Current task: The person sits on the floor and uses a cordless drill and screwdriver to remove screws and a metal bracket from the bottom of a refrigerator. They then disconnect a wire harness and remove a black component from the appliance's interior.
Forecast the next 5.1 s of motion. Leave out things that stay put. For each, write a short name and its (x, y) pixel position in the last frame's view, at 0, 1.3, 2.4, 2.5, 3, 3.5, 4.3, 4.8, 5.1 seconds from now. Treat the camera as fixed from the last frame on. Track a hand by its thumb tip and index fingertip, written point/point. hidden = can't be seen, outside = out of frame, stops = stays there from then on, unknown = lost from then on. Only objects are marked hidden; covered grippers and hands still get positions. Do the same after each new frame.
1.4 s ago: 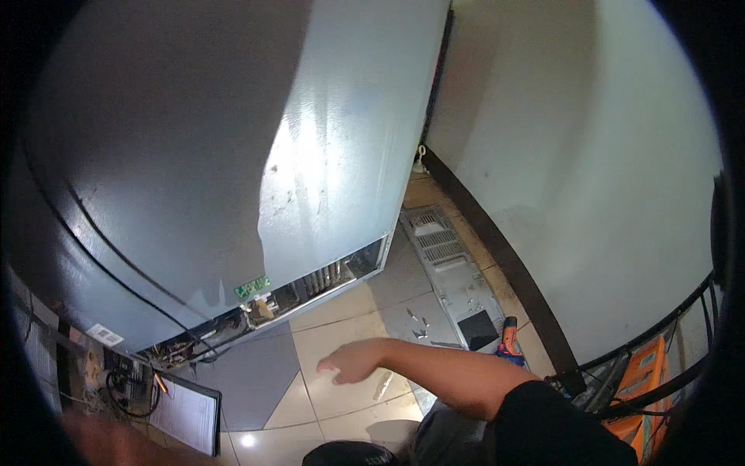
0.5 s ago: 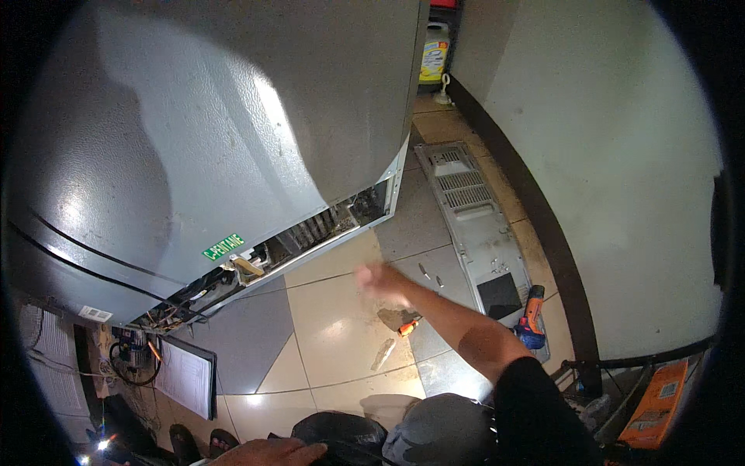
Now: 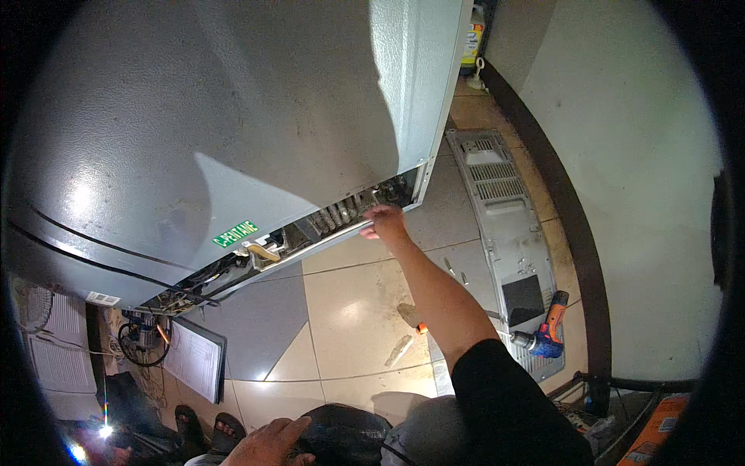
left hand: (302, 462)/(307, 422) (305, 250)/(292, 233) (312, 253)/(310, 239) (311, 250)/(309, 241) (311, 252)/(310, 242) (323, 256)/(308, 233) (330, 234)/(304, 215) (334, 234)/(312, 214) (339, 230)/(315, 211)
right hand: (371, 213)/(366, 212) (408, 220)/(405, 221) (369, 200)/(383, 186) (370, 198)/(384, 183) (373, 193)/(379, 184) (375, 189)/(377, 180) (375, 176)/(365, 174) (383, 171)/(376, 166) (385, 167)/(379, 161)

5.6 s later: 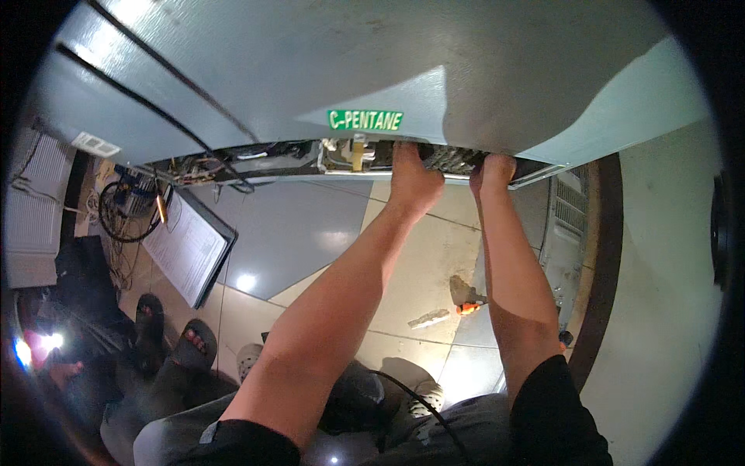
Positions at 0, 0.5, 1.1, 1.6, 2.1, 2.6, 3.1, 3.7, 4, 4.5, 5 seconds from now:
blue and orange cordless drill: (565, 340) (565, 340) (565, 340) (565, 340) (565, 340) (565, 340) (565, 340) (565, 340) (565, 340) (558, 373) (569, 386)
small orange-handled screwdriver: (468, 308) (468, 308) (468, 308) (468, 308) (468, 308) (468, 308) (465, 299) (352, 216) (504, 333) (496, 355) (496, 355)
left hand: (428, 164)/(427, 140) (405, 176)/(408, 141) (391, 176)/(392, 163) (387, 189)/(389, 164) (349, 239)/(350, 210) (363, 143)/(352, 143) (361, 220)/(359, 202) (369, 179)/(372, 178) (364, 199)/(366, 196) (317, 211)/(318, 206) (348, 210)/(344, 211)
right hand: (502, 133)/(493, 128) (497, 130)/(494, 128) (460, 190)/(468, 170) (460, 198)/(467, 169) (439, 241)/(440, 233) (478, 280)/(475, 270) (472, 304)/(467, 295) (347, 215)/(350, 220) (495, 332)/(502, 328) (523, 363)/(532, 346) (539, 341)/(557, 329)

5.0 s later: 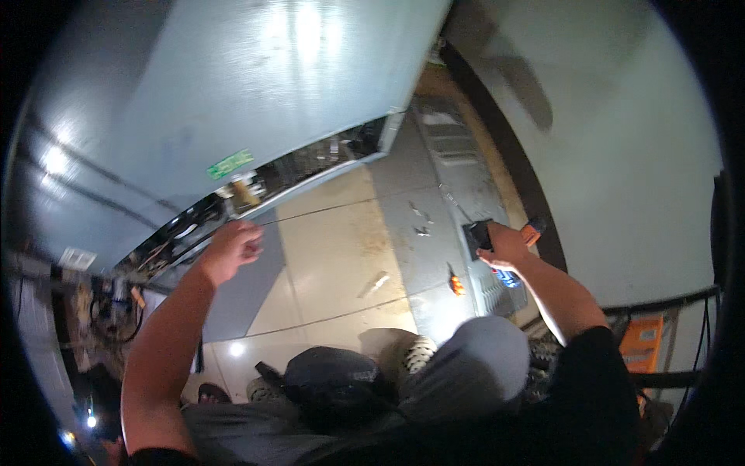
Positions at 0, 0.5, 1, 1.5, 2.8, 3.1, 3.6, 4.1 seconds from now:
blue and orange cordless drill: (508, 259) (283, 292) (270, 301) (285, 307) (291, 296) stops
left hand: (257, 231)/(258, 234) (242, 196)/(252, 204) (253, 201)/(260, 208) (247, 188)/(253, 182) (244, 179)/(252, 177) stops
right hand: (479, 251)/(490, 233) (274, 251)/(270, 252) (281, 316)/(289, 291) (312, 293)/(305, 278) (309, 289)/(306, 276) stops

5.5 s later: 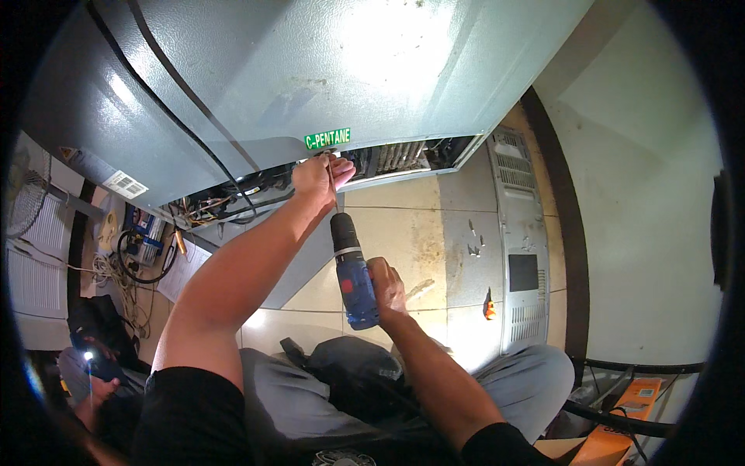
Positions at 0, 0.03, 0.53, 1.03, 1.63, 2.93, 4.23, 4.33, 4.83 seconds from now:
blue and orange cordless drill: (356, 285) (356, 285) (359, 283) (347, 312) (348, 306) stops
left hand: (327, 157)/(335, 157) (327, 157)/(335, 157) (329, 145)/(336, 151) (300, 195)/(302, 202) (304, 229)/(302, 229) (306, 171)/(297, 169) (304, 166)/(303, 159) stops
right hand: (363, 279)/(369, 267) (363, 279)/(370, 267) (369, 275)/(371, 264) (362, 311)/(356, 295) (352, 302)/(346, 295) (532, 238)/(535, 226) (516, 231)/(514, 224) (515, 231)/(512, 224) (510, 231)/(506, 224)

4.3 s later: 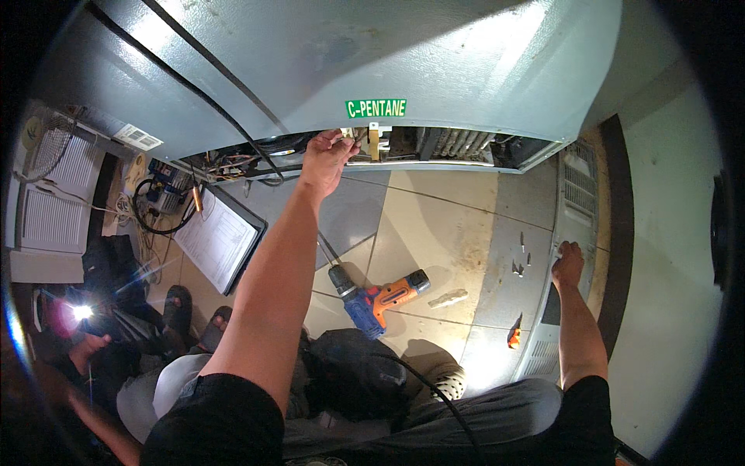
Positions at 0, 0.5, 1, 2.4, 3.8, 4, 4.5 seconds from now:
left hand: (350, 139)/(350, 130) (349, 136)/(352, 128) (354, 138)/(354, 129) (330, 124)/(339, 120) (341, 131)/(347, 126) stops
right hand: (564, 260)/(563, 252) (559, 258)/(557, 250) (466, 232)/(460, 222) (352, 128)/(343, 118) (346, 158)/(349, 153) (339, 151)/(350, 146) (344, 137)/(361, 136)

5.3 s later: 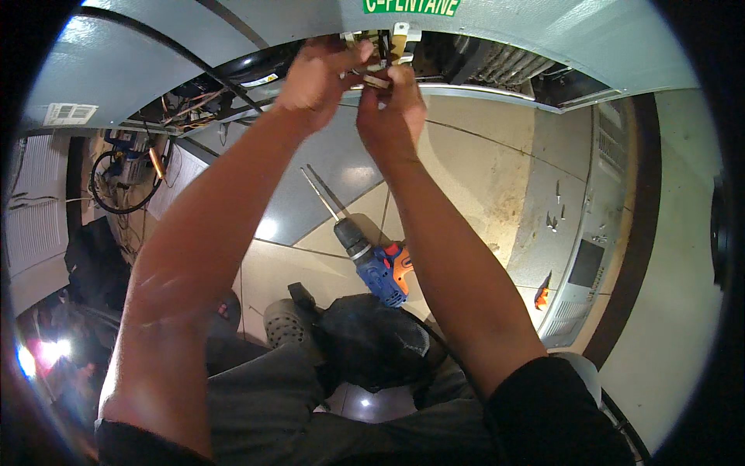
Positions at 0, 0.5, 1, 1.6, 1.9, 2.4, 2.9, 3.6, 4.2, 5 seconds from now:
valve assembly with brass-colored metal bracket: (388, 48) (388, 43) (384, 33) (359, 33) (351, 45) (333, 59) (340, 62) (391, 69) (434, 72) (445, 66)
left hand: (361, 47)/(364, 36) (396, 52)/(382, 50) (408, 48)/(386, 50) (386, 44)/(363, 51) (386, 61)/(369, 52) (379, 75)/(359, 62) (385, 78)/(373, 74) (379, 86)/(380, 82) (408, 96)/(407, 94) (440, 97)/(426, 72)
right hand: (372, 86)/(380, 68) (418, 100)/(408, 80) (446, 76)/(439, 68) (443, 121)/(443, 121) (443, 158)/(438, 164) (447, 156)/(443, 164) (447, 154)/(441, 163) (416, 74)/(422, 68) (439, 67)/(442, 50) (436, 67)/(439, 45)

